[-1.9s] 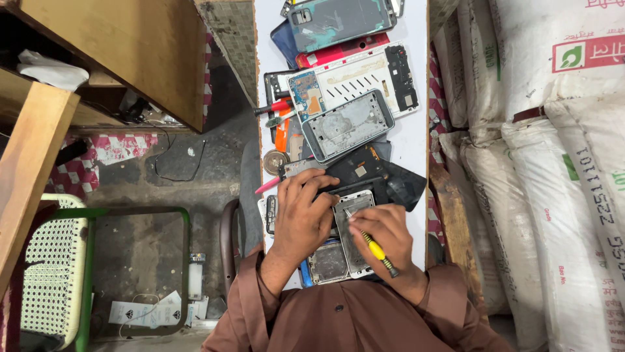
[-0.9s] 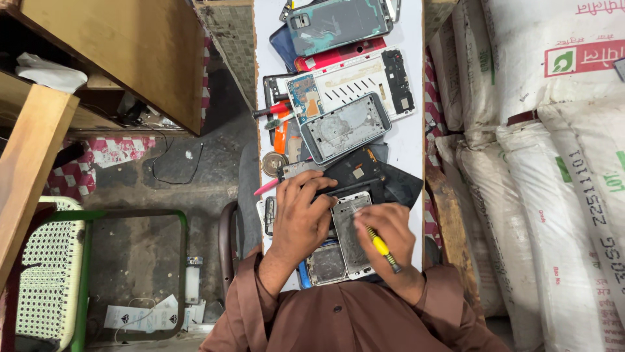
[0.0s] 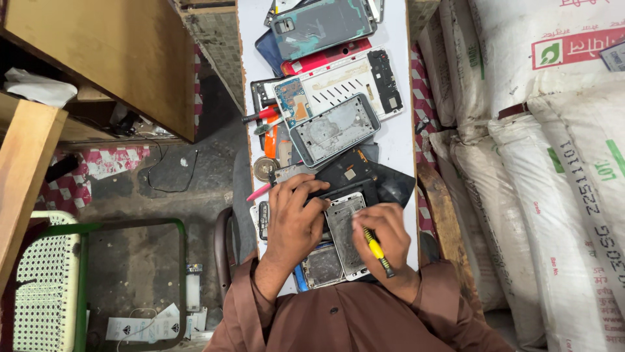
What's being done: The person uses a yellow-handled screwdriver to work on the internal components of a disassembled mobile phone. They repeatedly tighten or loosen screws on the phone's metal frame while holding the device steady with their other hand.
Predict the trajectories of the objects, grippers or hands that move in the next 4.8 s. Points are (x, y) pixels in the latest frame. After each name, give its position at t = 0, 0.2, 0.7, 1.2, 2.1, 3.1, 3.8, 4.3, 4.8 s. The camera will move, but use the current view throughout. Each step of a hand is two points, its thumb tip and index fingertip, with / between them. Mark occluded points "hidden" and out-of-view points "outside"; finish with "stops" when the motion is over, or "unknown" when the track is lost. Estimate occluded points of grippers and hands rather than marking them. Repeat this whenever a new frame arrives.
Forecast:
yellow-handled screwdriver: (375, 248) (373, 250) (366, 253) (373, 247) (376, 251) (374, 252) (387, 245) (401, 240) (371, 217)
white-edged metal phone frame: (352, 236) (351, 235) (350, 234) (351, 235) (350, 234) (352, 235) (355, 236) (348, 221) (339, 203)
left hand: (319, 209)/(324, 204) (318, 210)/(324, 204) (317, 210)/(323, 205) (322, 208)/(325, 205) (321, 207)/(325, 204) (322, 209)/(325, 206) (341, 218)/(330, 202) (335, 194)/(324, 190) (335, 199)/(316, 163)
right hand: (356, 222)/(359, 217) (353, 225)/(356, 220) (348, 230)/(349, 227) (346, 229)/(349, 225) (353, 227)/(357, 224) (355, 226)/(359, 222) (363, 224)/(366, 217) (370, 217)/(373, 212) (347, 195)/(352, 186)

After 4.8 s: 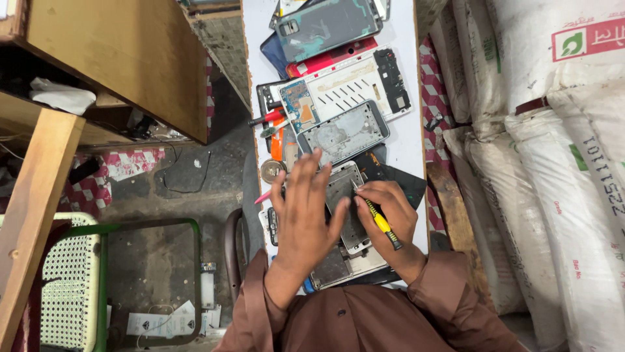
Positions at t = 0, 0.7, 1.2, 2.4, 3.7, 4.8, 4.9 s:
left hand: (344, 203)/(326, 168) (352, 220)/(329, 173) stops

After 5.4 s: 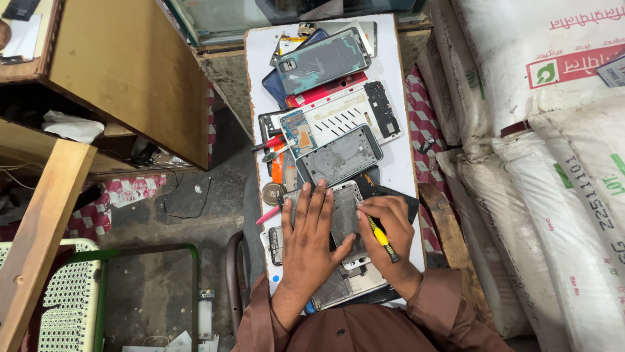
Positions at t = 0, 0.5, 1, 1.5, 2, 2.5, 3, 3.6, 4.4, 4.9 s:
yellow-handled screwdriver: (379, 236) (375, 240) (374, 242) (377, 239) (377, 239) (371, 244) stops
right hand: (357, 217)/(358, 210) (355, 219)/(356, 211) (356, 218)/(358, 212) (356, 217)/(357, 211) (356, 219)/(357, 214) (350, 222)/(351, 216) (351, 220)/(353, 214) (350, 220)/(350, 215) stops

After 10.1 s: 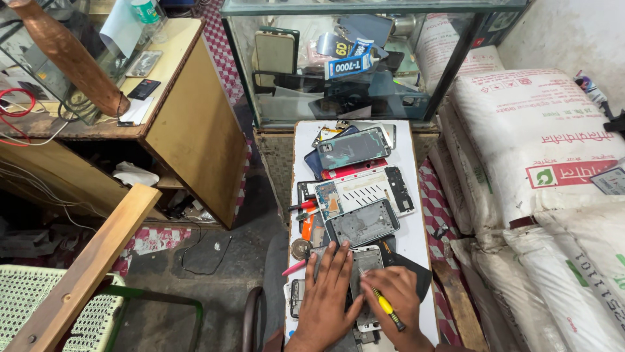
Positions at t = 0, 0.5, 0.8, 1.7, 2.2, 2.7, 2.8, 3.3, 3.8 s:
right hand: (363, 287)/(363, 277) (365, 287)/(365, 277) (366, 288)/(366, 276) (372, 283)/(376, 271) (368, 283)/(374, 273) (366, 288)/(368, 275) (365, 289)/(365, 277) (367, 289)/(367, 274) (364, 287)/(363, 270)

